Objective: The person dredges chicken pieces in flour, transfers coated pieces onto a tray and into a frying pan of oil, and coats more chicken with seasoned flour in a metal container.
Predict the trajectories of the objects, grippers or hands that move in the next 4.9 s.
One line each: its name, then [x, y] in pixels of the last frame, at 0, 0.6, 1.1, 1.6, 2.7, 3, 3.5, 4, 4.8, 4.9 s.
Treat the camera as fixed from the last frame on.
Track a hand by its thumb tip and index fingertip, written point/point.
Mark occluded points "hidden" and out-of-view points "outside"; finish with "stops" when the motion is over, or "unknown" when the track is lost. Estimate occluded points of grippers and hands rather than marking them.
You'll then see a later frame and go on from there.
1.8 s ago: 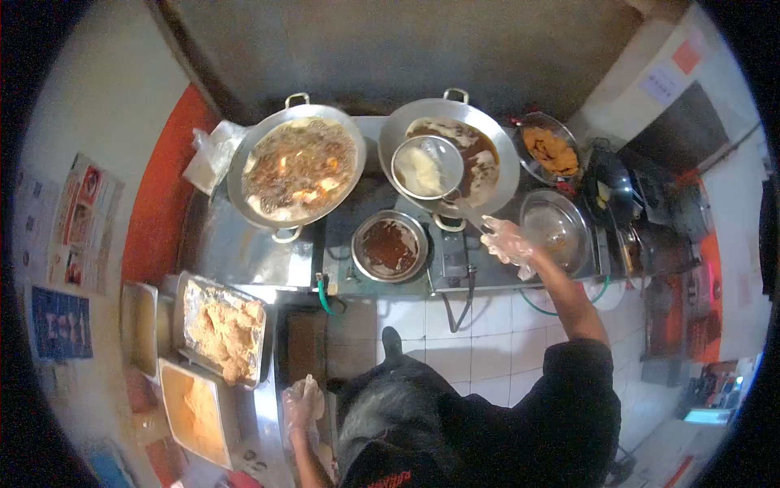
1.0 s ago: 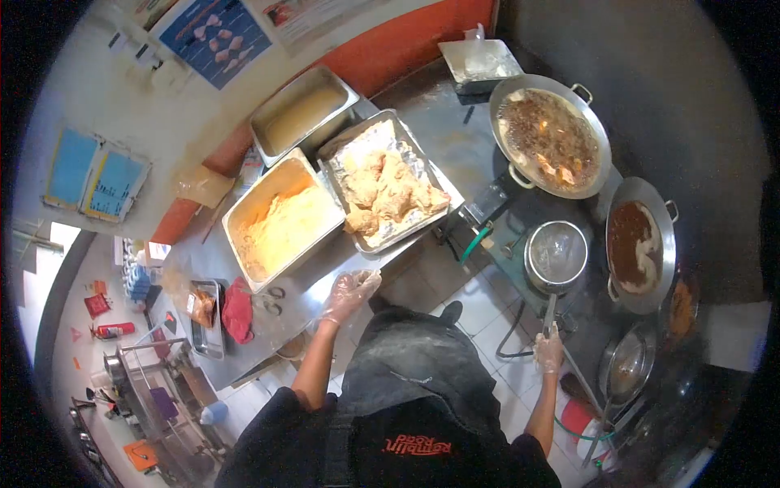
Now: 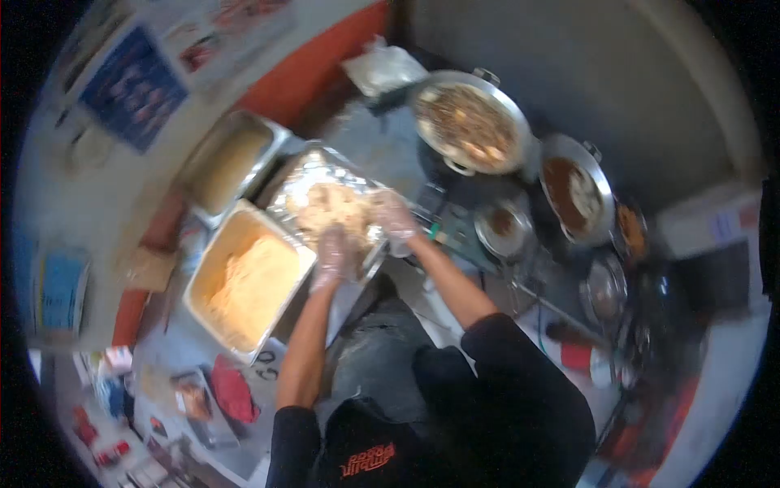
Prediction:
handful of raw chicken pieces: hidden [355, 235] [258, 157] [254, 170] [246, 208] [265, 312] stops
handful of raw chicken pieces: hidden hidden hidden hidden hidden hidden [303, 217] [305, 221] [210, 157] [217, 172]
left hand: [353, 239]/[347, 237] [332, 239]/[329, 215] [229, 308]/[225, 304] [178, 323]/[181, 320] [201, 319]/[204, 315] [191, 309]/[196, 304] [206, 308]/[210, 306] [215, 301]/[215, 298] [208, 312]/[210, 307] [216, 320]/[215, 313]
right hand: [370, 209]/[368, 205] [358, 224]/[360, 211] [218, 156]/[219, 145] [227, 192]/[225, 184] [186, 215]/[186, 208] [243, 222]/[249, 212] [301, 190]/[294, 171] [301, 229]/[302, 224] [199, 158]/[201, 154] [206, 173]/[209, 170]

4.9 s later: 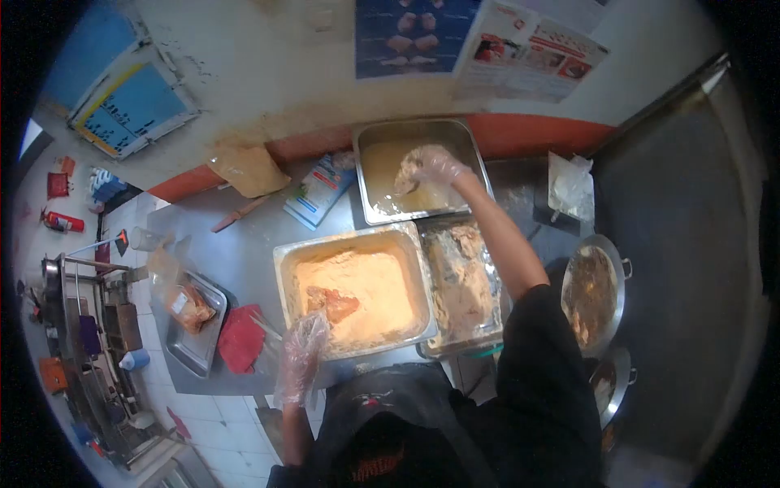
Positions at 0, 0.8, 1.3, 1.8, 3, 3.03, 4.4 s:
handful of raw chicken pieces: [411, 172] [421, 154] [418, 205] [352, 303] stops
left hand: [320, 333]/[322, 323] [312, 347]/[308, 333] [304, 346]/[301, 332] [332, 344]/[325, 333] [358, 325]/[351, 311] [353, 307]/[346, 292] [252, 24]/[255, 14]
right hand: [406, 168]/[407, 163] [416, 141]/[420, 139] [399, 215]/[398, 201] [449, 238]/[458, 230] [444, 305]/[436, 297] [444, 304]/[436, 296] [434, 302]/[434, 294]

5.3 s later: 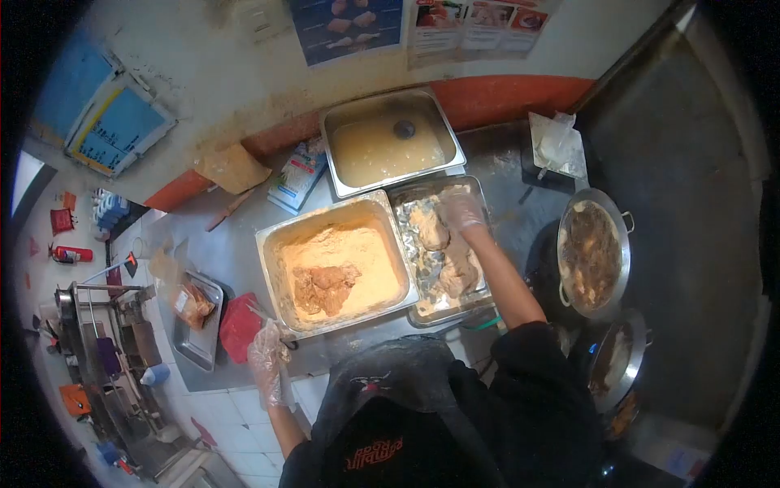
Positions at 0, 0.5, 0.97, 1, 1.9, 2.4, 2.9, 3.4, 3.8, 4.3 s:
handful of raw chicken pieces: [428, 226] [429, 233] [418, 234] [417, 235] [430, 177] [424, 220] [415, 217] [415, 216] [416, 222] [422, 226]
left hand: [271, 326]/[280, 326] [274, 345]/[280, 339] [261, 352]/[267, 347] [262, 352]/[267, 346] [270, 336]/[276, 334] [268, 322]/[275, 324] [276, 327]/[282, 328] [276, 329]/[283, 329] stops
right hand: [442, 199]/[445, 196] [425, 218]/[431, 213] [418, 250]/[425, 233] [415, 255]/[422, 237] [429, 178]/[440, 171] [425, 238]/[437, 214] [418, 227]/[419, 214] [415, 226]/[421, 195] [413, 234]/[421, 210] [426, 225]/[427, 207]

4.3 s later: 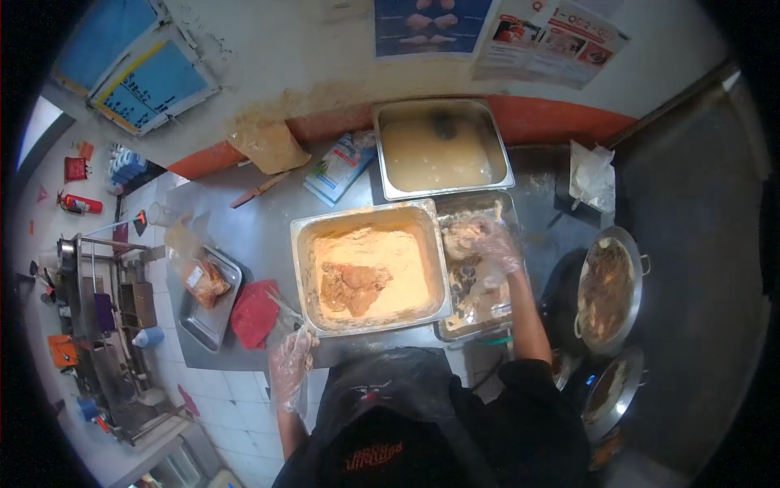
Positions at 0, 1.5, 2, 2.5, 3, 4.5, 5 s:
handful of raw chicken pieces: [462, 240] [453, 140] [385, 266] stops
handful of raw chicken pieces: [485, 283] [485, 283] [485, 283] [496, 278] [494, 287] [424, 150] [439, 154]
left hand: [306, 335]/[312, 334] [292, 345]/[301, 345] [387, 324]/[386, 315] [488, 279]/[480, 273] [492, 275]/[483, 268] [261, 316]/[270, 317] [274, 344]/[273, 337]
right hand: [470, 242]/[473, 224] [444, 138]/[452, 130] [492, 271]/[500, 259] [496, 314]/[509, 304] [508, 305]/[512, 291] [422, 137]/[426, 134] [427, 142]/[432, 151]

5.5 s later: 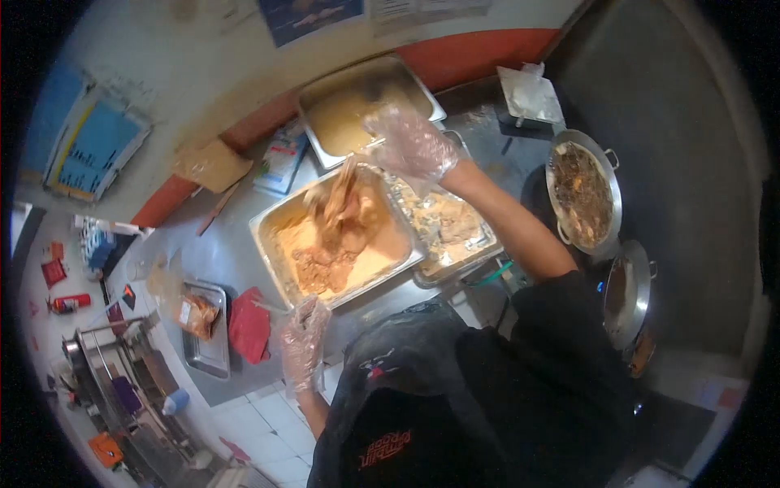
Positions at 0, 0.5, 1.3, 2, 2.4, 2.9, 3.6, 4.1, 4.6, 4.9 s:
handful of raw chicken pieces: [455, 222] [458, 228] [476, 227] [467, 226] [462, 233] [474, 236] [489, 188] [348, 109] [342, 113] [339, 104]
left hand: [322, 311]/[316, 304] [458, 239]/[455, 238] [498, 254]/[495, 247] [502, 270]/[500, 260] [445, 264]/[434, 264] [460, 240]/[453, 242] [473, 241]/[462, 232] [426, 295]/[436, 269] [241, 328]/[239, 316] [242, 342]/[240, 330]
right hand: [363, 155]/[372, 124] [463, 235]/[462, 220] [486, 221]/[488, 204] [494, 209]/[482, 206] [460, 241]/[465, 233] [488, 240]/[485, 222] [484, 187]/[482, 178] [346, 111]/[350, 102] [346, 103]/[350, 98] [346, 84]/[352, 80]

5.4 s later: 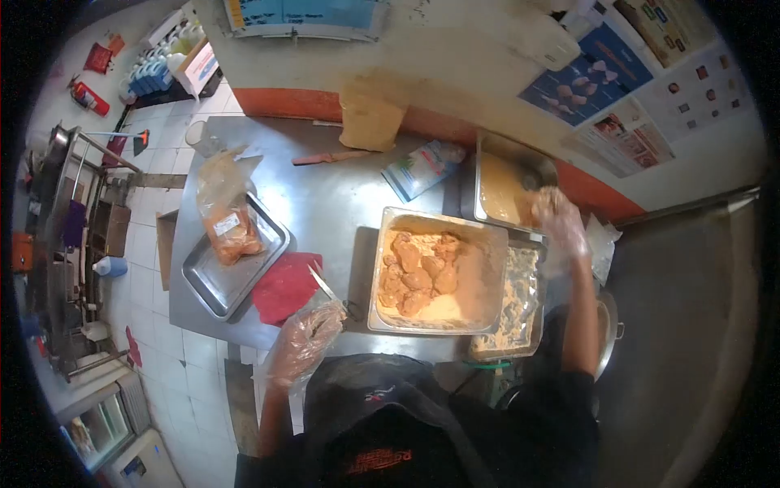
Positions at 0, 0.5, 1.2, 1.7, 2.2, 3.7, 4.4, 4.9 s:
plastic bag of seasoned flour: [370, 120] [370, 120] [373, 121] [393, 262] [423, 227] [405, 188] [372, 117] [372, 117]
handful of raw chicken pieces: [542, 205] [412, 258] [412, 258] hidden hidden hidden hidden hidden
left hand: [335, 325]/[335, 311] [335, 305]/[335, 292] [350, 191]/[344, 172] [385, 292]/[367, 241] [425, 283]/[420, 211] [331, 213]/[373, 191] [389, 181]/[390, 171] [431, 237]/[409, 233]
right hand: [540, 201]/[540, 197] [401, 118]/[401, 106] [406, 116]/[407, 102] [461, 279]/[458, 264] [486, 252]/[482, 242] [419, 141]/[409, 119] [394, 108]/[398, 103] [454, 236]/[464, 248]

